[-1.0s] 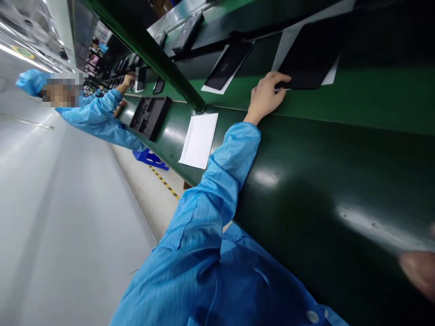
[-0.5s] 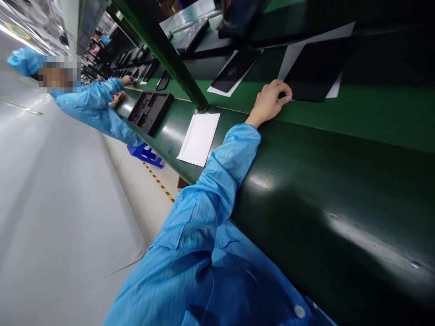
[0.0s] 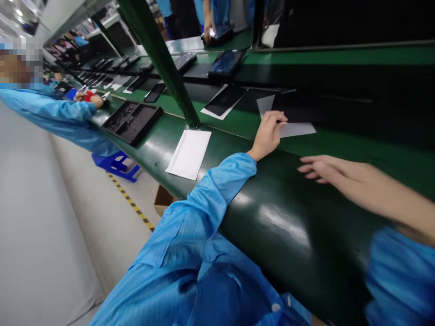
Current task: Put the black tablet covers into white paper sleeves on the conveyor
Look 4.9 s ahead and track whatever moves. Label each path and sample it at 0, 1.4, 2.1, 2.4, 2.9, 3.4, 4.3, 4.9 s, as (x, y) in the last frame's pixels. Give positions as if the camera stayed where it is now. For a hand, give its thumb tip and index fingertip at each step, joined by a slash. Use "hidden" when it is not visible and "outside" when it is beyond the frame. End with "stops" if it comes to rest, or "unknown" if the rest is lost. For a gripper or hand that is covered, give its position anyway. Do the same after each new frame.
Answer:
black tablet cover: (299, 107) (357, 173) (387, 180) (381, 178) (376, 180) (363, 184) (337, 207) (338, 226)
white paper sleeve: (289, 125) (305, 107) (260, 166) (263, 166) (267, 167) (257, 171) (280, 167) (310, 188)
left hand: (281, 121)/(286, 122) (290, 130)/(297, 132) (265, 191)/(267, 187) (275, 186)/(266, 189) (273, 190)/(269, 189) (286, 177)/(278, 182) (305, 190)/(284, 193) (343, 225)/(306, 218)
right hand: (304, 163)/(299, 162) (433, 202)/(418, 194) outside/(420, 195) outside/(419, 188) (432, 207)/(421, 200) (404, 200)/(393, 199) (367, 219)/(331, 196) (343, 241)/(310, 214)

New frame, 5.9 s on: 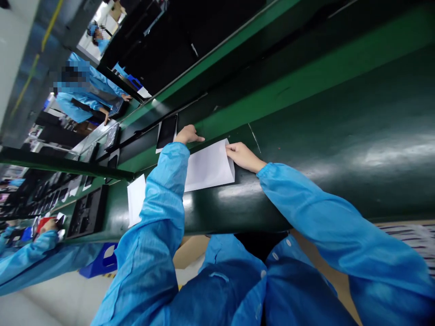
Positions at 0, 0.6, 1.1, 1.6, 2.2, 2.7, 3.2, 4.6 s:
white paper sleeve: (208, 167) (209, 167) (221, 157) (225, 159) stops
clear plastic film: (207, 127) (219, 119) (195, 137) (200, 155) (205, 165) (201, 164) (202, 163) (218, 147)
left hand: (202, 144)/(194, 134) (206, 137)/(205, 133) (187, 145)/(178, 135) (155, 198)/(153, 174) (175, 189)/(173, 176) (174, 183)/(169, 181) (173, 182)/(169, 180) (196, 164)/(194, 160)
right hand: (214, 151)/(229, 159) (215, 152)/(231, 158) (235, 138)/(244, 146) (229, 137)/(233, 139) (216, 160)/(225, 157) (214, 158)/(224, 157) (217, 157)/(228, 155) (235, 140)/(243, 139)

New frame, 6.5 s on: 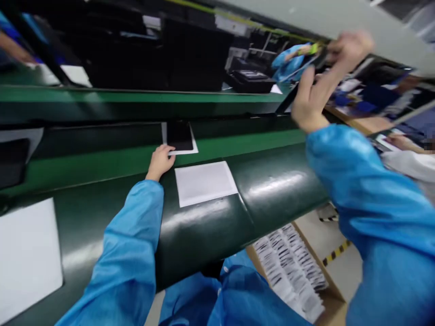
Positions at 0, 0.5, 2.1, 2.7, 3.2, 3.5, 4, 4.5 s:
black tablet cover: (179, 135) (175, 139) (262, 127) (256, 134) (233, 165) (216, 182) (207, 187) (207, 196)
white paper sleeve: (184, 151) (188, 135) (199, 132) (145, 164) (140, 187) (141, 184) (129, 196) (132, 197)
left hand: (171, 157)/(173, 151) (171, 153)/(173, 156) (211, 152)/(215, 148) (145, 183)/(148, 185) (154, 199)/(152, 204) (161, 194)/(158, 200) (153, 189)/(149, 203) (158, 192)/(151, 206)

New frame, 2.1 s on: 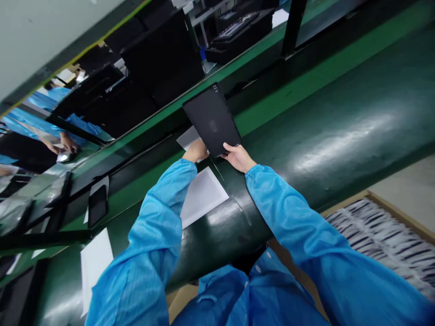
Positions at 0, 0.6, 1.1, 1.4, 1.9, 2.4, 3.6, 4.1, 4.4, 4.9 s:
black tablet cover: (212, 121) (204, 132) (178, 179) (177, 196) (177, 201) (177, 211) (189, 210) (189, 211) (192, 211) hidden
white paper sleeve: (188, 139) (144, 190) (144, 210) (143, 208) (136, 220) (136, 221) (165, 202) (171, 207) (172, 204) (179, 199)
left hand: (206, 153)/(211, 146) (151, 204)/(154, 205) (160, 215)/(161, 218) (163, 210)/(163, 215) (156, 208)/(155, 220) (159, 209)/(156, 222) (188, 208)/(187, 212) (189, 209)/(188, 212) (190, 208)/(189, 208) (162, 205)/(153, 200)
right hand: (220, 144)/(222, 139) (215, 152)/(216, 143) (196, 187)/(202, 178) (192, 198)/(200, 189) (191, 203)/(198, 193) (190, 204)/(196, 198) (185, 215)/(191, 201) (188, 216)/(190, 205) (187, 209)/(186, 193) (190, 198)/(192, 181)

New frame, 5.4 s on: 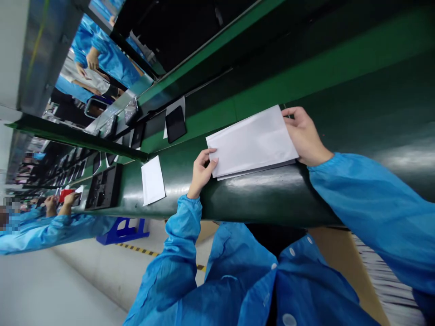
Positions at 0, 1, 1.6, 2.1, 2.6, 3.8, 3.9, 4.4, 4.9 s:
white paper sleeve: (252, 140) (243, 146) (249, 161) stops
black tablet cover: (175, 124) (174, 120) (246, 113) (255, 105) (249, 113) (251, 113) (251, 113) (250, 115) (249, 117)
white paper sleeve: (176, 106) (176, 106) (176, 106) (189, 116) (191, 114) (214, 148) (215, 149) (215, 160) (213, 151)
left hand: (218, 158)/(216, 151) (169, 134)/(171, 134) (243, 159)/(234, 156) (196, 131)/(193, 129) (195, 129)/(196, 131) (224, 173)/(222, 178) (227, 174)/(225, 179) (201, 157)/(192, 147) (193, 149)/(190, 153)
right hand: (263, 123)/(283, 115) (271, 126)/(271, 130) (249, 145)/(249, 148) (271, 121)/(278, 127) (271, 122)/(277, 127) (277, 119)/(279, 122) stops

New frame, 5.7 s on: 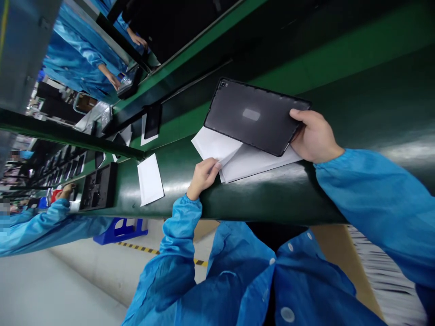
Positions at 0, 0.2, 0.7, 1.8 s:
black tablet cover: (256, 116) (257, 116) (256, 120) (265, 117)
white paper sleeve: (215, 146) (211, 143) (200, 145) (204, 146)
left hand: (220, 164)/(219, 171) (212, 157)/(212, 164) (217, 158)/(206, 169) (188, 169)/(193, 171)
right hand: (285, 113)/(287, 112) (284, 113)/(287, 113) (283, 114)/(286, 113) (300, 104)/(297, 109)

